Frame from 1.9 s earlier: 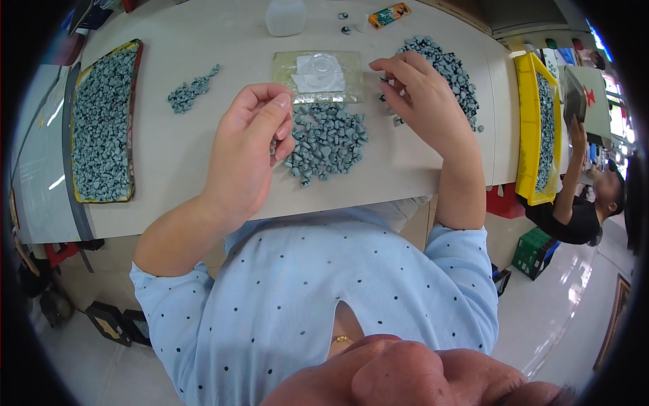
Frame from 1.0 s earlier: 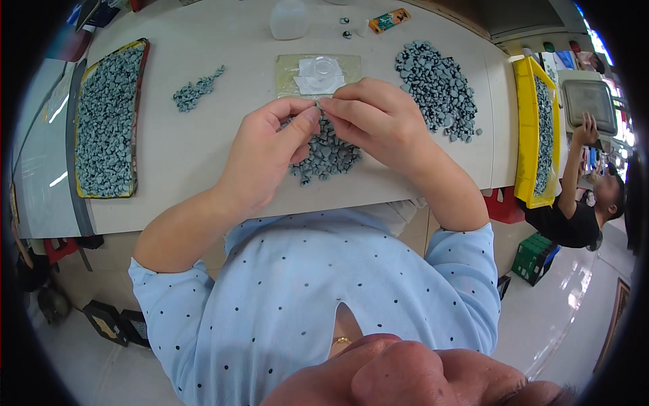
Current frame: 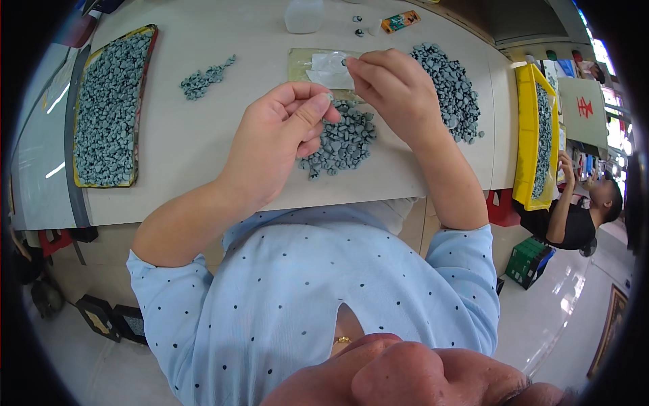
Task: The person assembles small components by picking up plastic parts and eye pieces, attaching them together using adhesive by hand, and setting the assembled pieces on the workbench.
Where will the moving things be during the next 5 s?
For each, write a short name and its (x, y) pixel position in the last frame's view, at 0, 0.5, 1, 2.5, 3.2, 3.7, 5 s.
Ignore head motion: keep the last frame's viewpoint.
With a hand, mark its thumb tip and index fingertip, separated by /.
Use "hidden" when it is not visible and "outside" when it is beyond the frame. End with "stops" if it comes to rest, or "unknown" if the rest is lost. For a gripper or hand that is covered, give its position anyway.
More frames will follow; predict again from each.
grey-green plastic shell with black markings: (346, 62) (357, 72) (346, 92) (353, 98) hidden hidden hidden
left hand: (322, 96)/(331, 98) (320, 92)/(331, 110) (320, 94)/(332, 111) (325, 100)/(330, 116) (304, 87)/(315, 105) (300, 104)/(310, 86) (306, 87)/(324, 98)
right hand: (361, 76)/(355, 60) (368, 71)/(370, 83) (354, 99)/(359, 92) (365, 102)/(357, 90) (380, 118)/(372, 109) (382, 104)/(378, 97) (395, 86)/(393, 80)

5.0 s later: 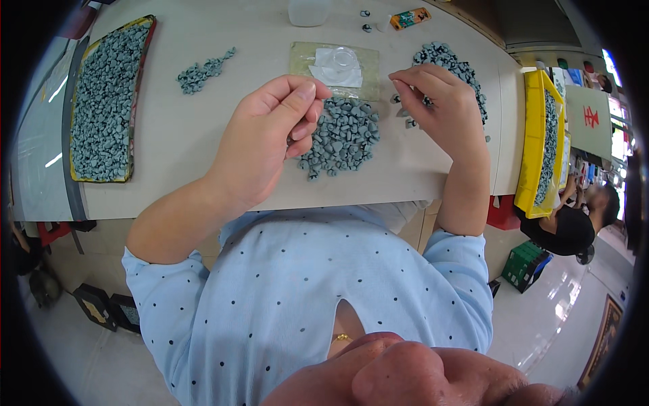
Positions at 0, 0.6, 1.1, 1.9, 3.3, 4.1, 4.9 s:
left hand: (309, 85)/(327, 97) (321, 98)/(331, 100) (321, 98)/(331, 100) (323, 99)/(334, 104) (307, 81)/(321, 96) (300, 73)/(315, 117) (319, 104)/(321, 101)
right hand: (403, 86)/(400, 79) (401, 91)/(394, 82) (400, 90)/(395, 81) (400, 93)/(394, 84) (394, 96)/(390, 89) stops

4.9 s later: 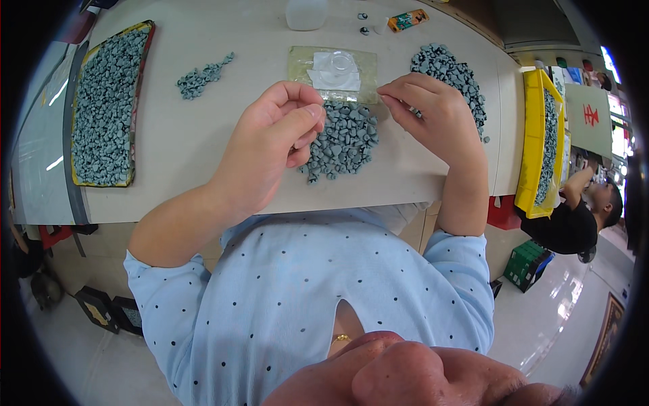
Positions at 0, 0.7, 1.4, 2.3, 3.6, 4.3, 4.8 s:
grey-green plastic shell with black markings: hidden hidden hidden hidden (393, 100) (353, 125) (346, 107)
left hand: (317, 109)/(319, 105) (323, 117)/(325, 112) (322, 116)/(324, 113) (331, 111)/(336, 121) (331, 115)/(338, 115) (344, 139)/(351, 133) (336, 131)/(343, 127)
right hand: (392, 100)/(388, 93) (392, 102)/(387, 95) (392, 102)/(388, 95) (377, 111)/(371, 99) (402, 108)/(392, 90) (357, 134)/(358, 121) (359, 111)/(357, 99)

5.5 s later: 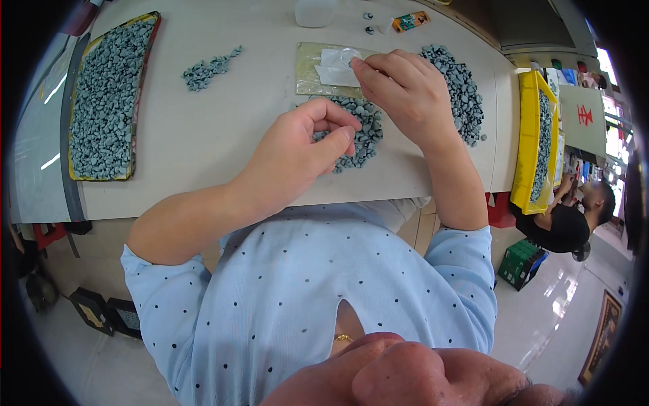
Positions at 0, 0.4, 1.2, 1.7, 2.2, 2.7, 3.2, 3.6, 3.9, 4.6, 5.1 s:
grey-green plastic shell with black markings: (353, 63) (358, 61) (368, 88) (362, 99) (362, 102) (363, 105) (363, 108) (366, 102) (358, 105) (365, 85) (359, 97)
left hand: (350, 132)/(357, 131) (349, 130)/(355, 129) (341, 107)/(346, 113) (336, 101)/(341, 119) stops
right hand: (372, 82)/(360, 63) (374, 76)/(366, 63) (377, 95)/(375, 83) (372, 104)/(368, 93) unknown

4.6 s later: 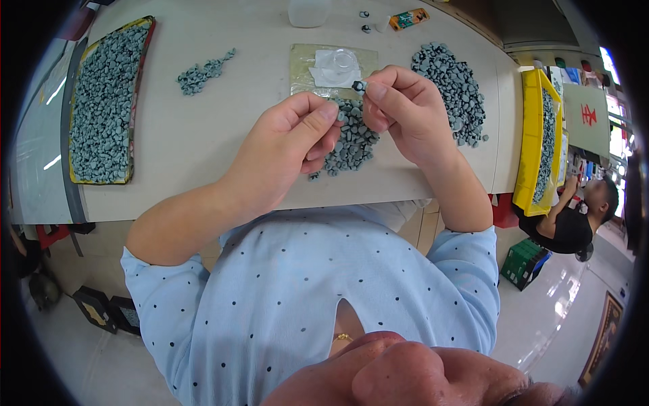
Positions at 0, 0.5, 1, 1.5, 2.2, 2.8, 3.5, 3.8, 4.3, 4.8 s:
grey-green plastic shell with black markings: (359, 86) (352, 99) (342, 107) (342, 111) (337, 106) hidden hidden hidden hidden hidden
left hand: (330, 106)/(337, 125) (327, 103)/(333, 123) (327, 98)/(330, 124) (326, 99)/(325, 125) (327, 100)/(322, 119) (310, 86)/(314, 111) (314, 87)/(323, 109) stops
right hand: (371, 86)/(367, 94) (360, 100)/(369, 90) (353, 115)/(356, 112) (346, 115)/(349, 117) (352, 116)/(349, 107) (548, 263)/(480, 254) (523, 346)/(480, 325) (520, 349)/(480, 328) (516, 353)/(481, 333) (511, 357)/(476, 331)

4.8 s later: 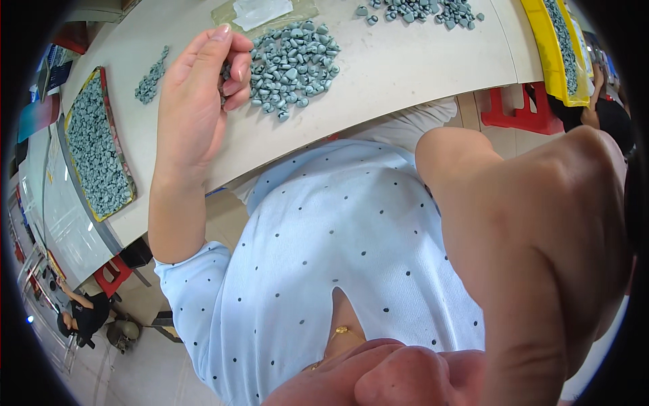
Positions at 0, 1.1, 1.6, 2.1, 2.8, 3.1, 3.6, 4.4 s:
grey-green plastic shell with black markings: hidden hidden hidden (239, 27) outside outside outside (246, 4)
left hand: (222, 32)/(248, 46) (235, 30)/(268, 43) (238, 38)/(256, 51) (236, 41)/(255, 39) (245, 32)/(253, 25) (244, 29)/(257, 35) (234, 24)/(253, 55) (223, 25)/(245, 35)
right hand: (583, 315)/(530, 272) outside (253, 34)/(236, 23) (264, 42)/(253, 25) (305, 1)/outside outside (291, 6)/outside outside/(266, 3)

